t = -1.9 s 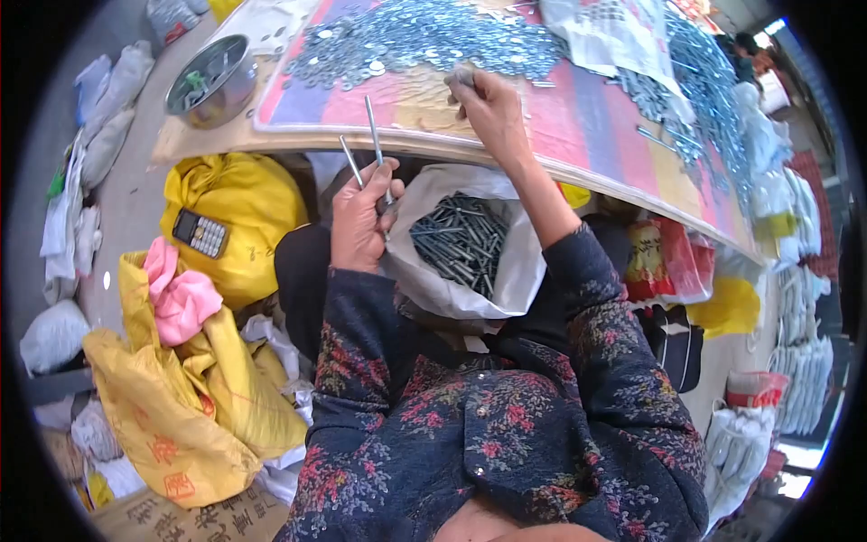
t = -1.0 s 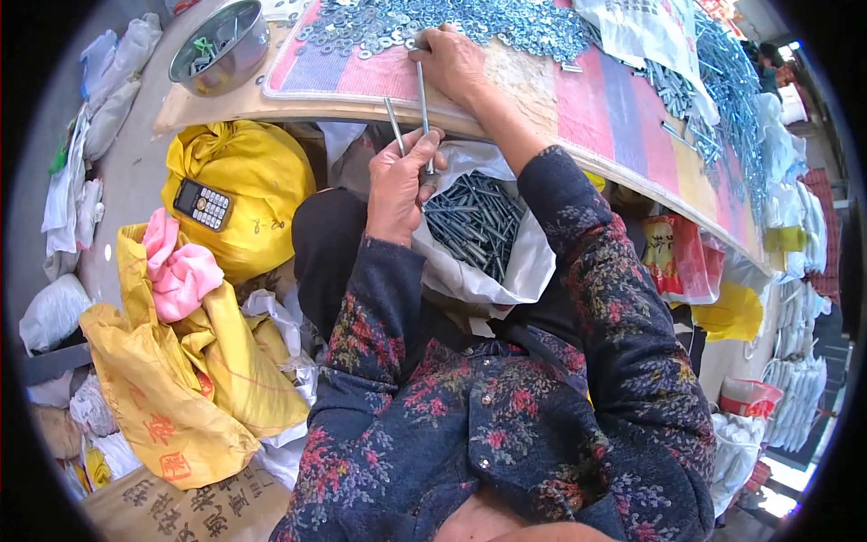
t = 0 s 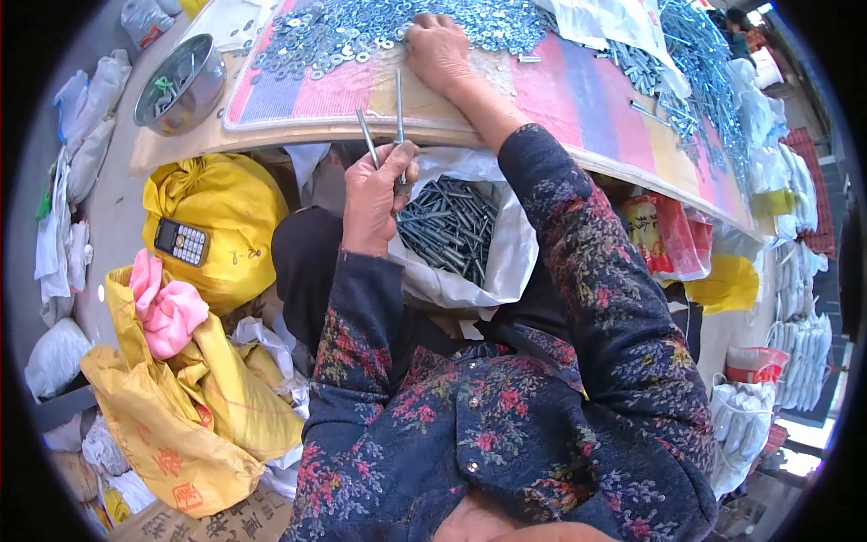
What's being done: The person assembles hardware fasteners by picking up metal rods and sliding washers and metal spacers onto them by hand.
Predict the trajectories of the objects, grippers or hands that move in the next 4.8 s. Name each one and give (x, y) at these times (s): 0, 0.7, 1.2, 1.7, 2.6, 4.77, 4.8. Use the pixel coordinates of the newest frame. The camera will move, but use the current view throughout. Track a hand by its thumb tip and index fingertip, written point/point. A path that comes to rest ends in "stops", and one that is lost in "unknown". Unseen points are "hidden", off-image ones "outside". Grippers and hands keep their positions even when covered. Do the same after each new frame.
long metal bolt: (400, 122) (423, 131) (436, 148) (432, 129) (448, 133) (443, 55) (439, 61)
long metal bolt: (371, 146) (387, 153) (406, 166) (393, 157) (405, 156) (411, 86) (408, 91)
left hand: (410, 147)/(414, 151) (426, 165)/(427, 164) (436, 162)/(440, 171) (432, 165)/(430, 170) (446, 167)/(446, 168) (458, 110)/(455, 114) (464, 114)/(465, 119)
right hand: (407, 41)/(414, 34) (423, 75)/(422, 91) (445, 96)/(437, 90) (526, 66)/(526, 60) (514, 41)/(519, 49) (467, 90)/(456, 82) (465, 90)/(458, 81)

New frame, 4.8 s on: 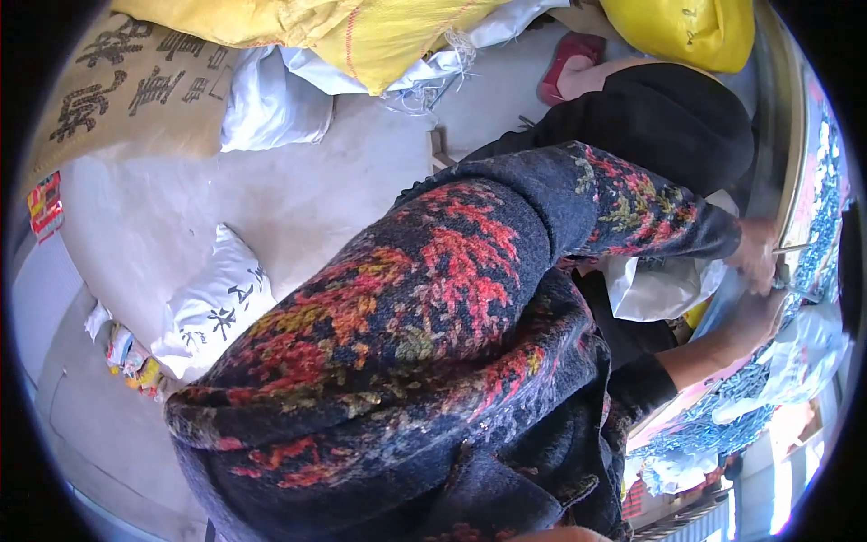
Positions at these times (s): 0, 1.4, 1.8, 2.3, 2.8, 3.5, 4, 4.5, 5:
long metal bolt: (802, 291) (456, 114) hidden hidden hidden (751, 300) (732, 343) (718, 312) (705, 299)
long metal bolt: (788, 248) hidden hidden hidden hidden (757, 298) (732, 342) (719, 310) (709, 295)
left hand: (768, 292)/(762, 286) (457, 127)/(446, 128) (433, 114)/(418, 106) (416, 110)/(408, 109) (394, 150)/(411, 143) (742, 298)/(732, 310) (728, 343)/(709, 348) (714, 314)/(695, 315) (700, 305)/(680, 307)
right hand: (776, 288)/(778, 275) (739, 332)/(740, 323) (742, 349)/(743, 338) (741, 340)/(744, 329) (731, 306)/(730, 295) (710, 373)/(709, 371) (719, 383)/(716, 383) (692, 396)/(690, 393) (690, 396)/(684, 399)

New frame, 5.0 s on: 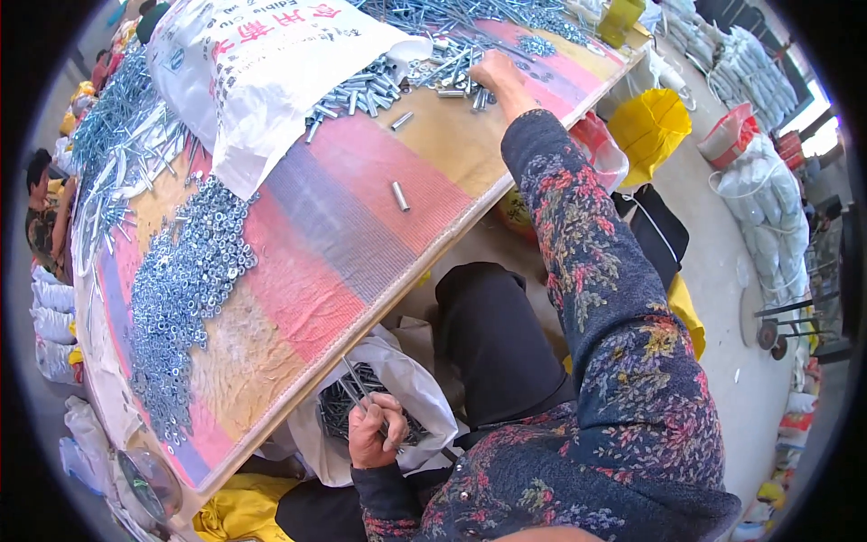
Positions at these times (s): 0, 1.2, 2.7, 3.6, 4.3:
bunch of long metal bolts: hidden (479, 73) (389, 158) (261, 242) (341, 351)
long metal bolt: hidden hidden hidden (443, 63) (363, 286)
left hand: (370, 404)/(394, 404) (379, 401)/(405, 402) (279, 247)/(302, 229) (284, 208)/(283, 200) (362, 327)/(381, 318)
right hand: (472, 71)/(485, 66) (469, 44)/(480, 52) (356, 95)/(364, 103) (437, 79)/(439, 78) (351, 258)/(349, 268)

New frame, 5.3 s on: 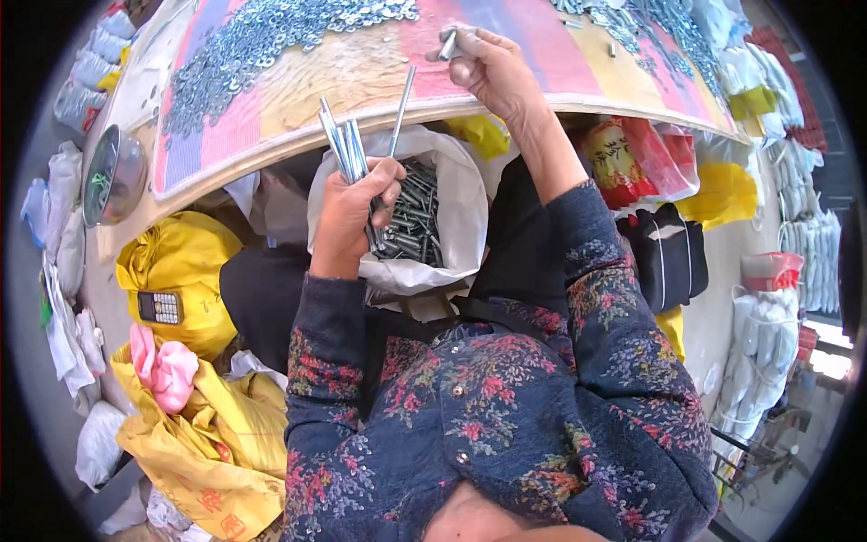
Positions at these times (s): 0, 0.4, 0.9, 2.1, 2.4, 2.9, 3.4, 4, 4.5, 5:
bunch of long metal bolts: (352, 165) (325, 165) (237, 215) (310, 172) (303, 178) (277, 185) (296, 174) (320, 170) (332, 169) (319, 174)
long metal bolt: (401, 115) (361, 104) (237, 156) (335, 120) (328, 130) (288, 130) (314, 117) (343, 116) (359, 117) (352, 113)
metal spacer sleeve: (448, 45) (358, 126) (253, 188) hidden hidden hidden hidden hidden hidden hidden
small metal washer: hidden hidden hidden (334, 75) (313, 70) (297, 152) (319, 144) (346, 143) (360, 144) (350, 155)
left hand: (390, 165)/(397, 173) (359, 148)/(368, 153) (247, 181)/(262, 164) (340, 158)/(349, 153) (330, 163)/(341, 158) (299, 158)/(312, 154) (322, 154)/(335, 150) (351, 151)/(361, 147) (358, 150)/(367, 149) (357, 159)/(358, 158)
right hand: (464, 31)/(445, 33) (360, 96)/(355, 103) (244, 91)/(248, 83) (340, 64)/(335, 74) (319, 92)/(315, 89) (328, 63)/(328, 52) (336, 43)/(344, 32) (364, 46)/(367, 52) (390, 42)/(392, 41) (376, 48)/(377, 47)

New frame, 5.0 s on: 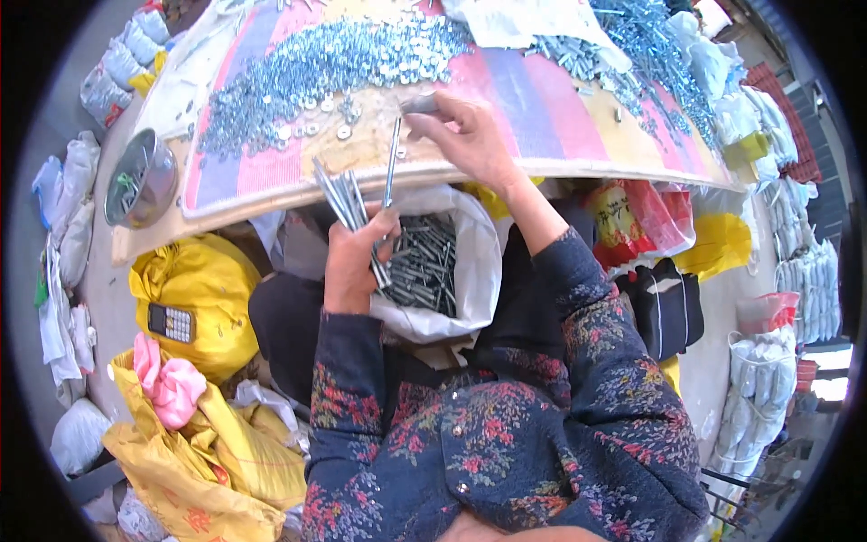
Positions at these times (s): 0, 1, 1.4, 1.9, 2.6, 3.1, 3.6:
bunch of long metal bolts: (355, 220) (367, 218) (354, 224) (357, 221) (366, 225) (339, 230) (287, 227)
long metal bolt: (392, 165) (393, 163) (384, 173) (397, 169) (404, 171) (368, 176) (298, 177)
left hand: (393, 210)/(392, 209) (400, 212)/(400, 207) (389, 219)/(387, 215) (399, 216)/(395, 213) (402, 220)/(399, 218) (372, 216)/(369, 215) (327, 205)/(324, 202)
right hand: (422, 107)/(421, 105) (424, 97)/(430, 78) (503, 88)/(511, 84) (477, 75)/(488, 71) (415, 117)/(422, 134) (369, 182)/(386, 186) (378, 183)/(330, 178)

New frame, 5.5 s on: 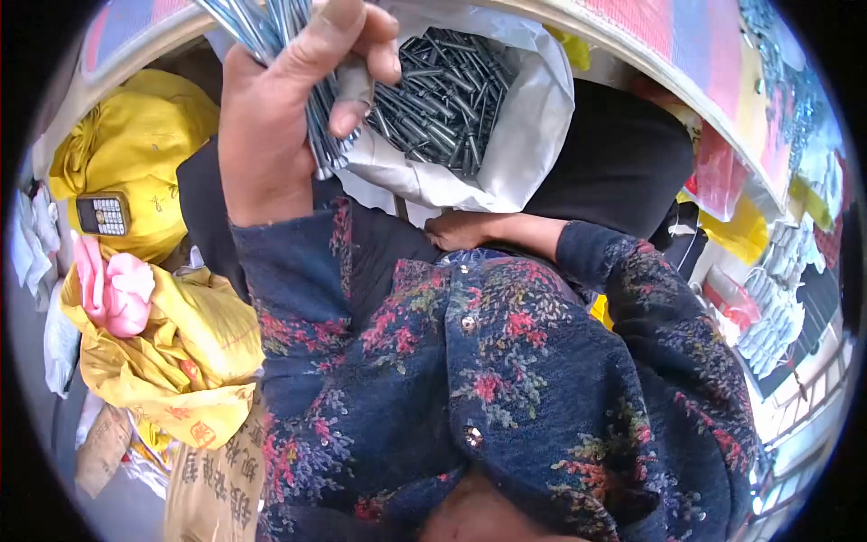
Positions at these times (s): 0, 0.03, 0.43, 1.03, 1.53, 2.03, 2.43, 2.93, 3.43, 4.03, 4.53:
bunch of long metal bolts: (291, 61) (296, 57) (230, 192) (224, 211) (212, 182) (215, 263) (392, 221) (362, 230) (396, 177) (507, 58) (499, 42)
long metal bolt: hidden hidden hidden hidden hidden (439, 221) (446, 153) (424, 155) hidden hidden hidden
left hand: (334, 8)/(368, 31) outside/(372, 21) (168, 141)/(201, 132) (126, 209)/(143, 204) (147, 132)/(164, 128) (190, 218)/(216, 193) (429, 198)/(460, 168) (433, 206)/(428, 186) (450, 172)/(455, 163) (552, 65)/(546, 78) (555, 60)/(554, 67)
right hand: (431, 244)/(434, 238) (430, 248)/(433, 241) (411, 216)/(417, 209) (372, 155)/(373, 143) (391, 181)/(394, 175) (437, 200)/(420, 176) (456, 161)/(435, 119) (427, 205)/(396, 191) (460, 119)/(443, 99) outside outside

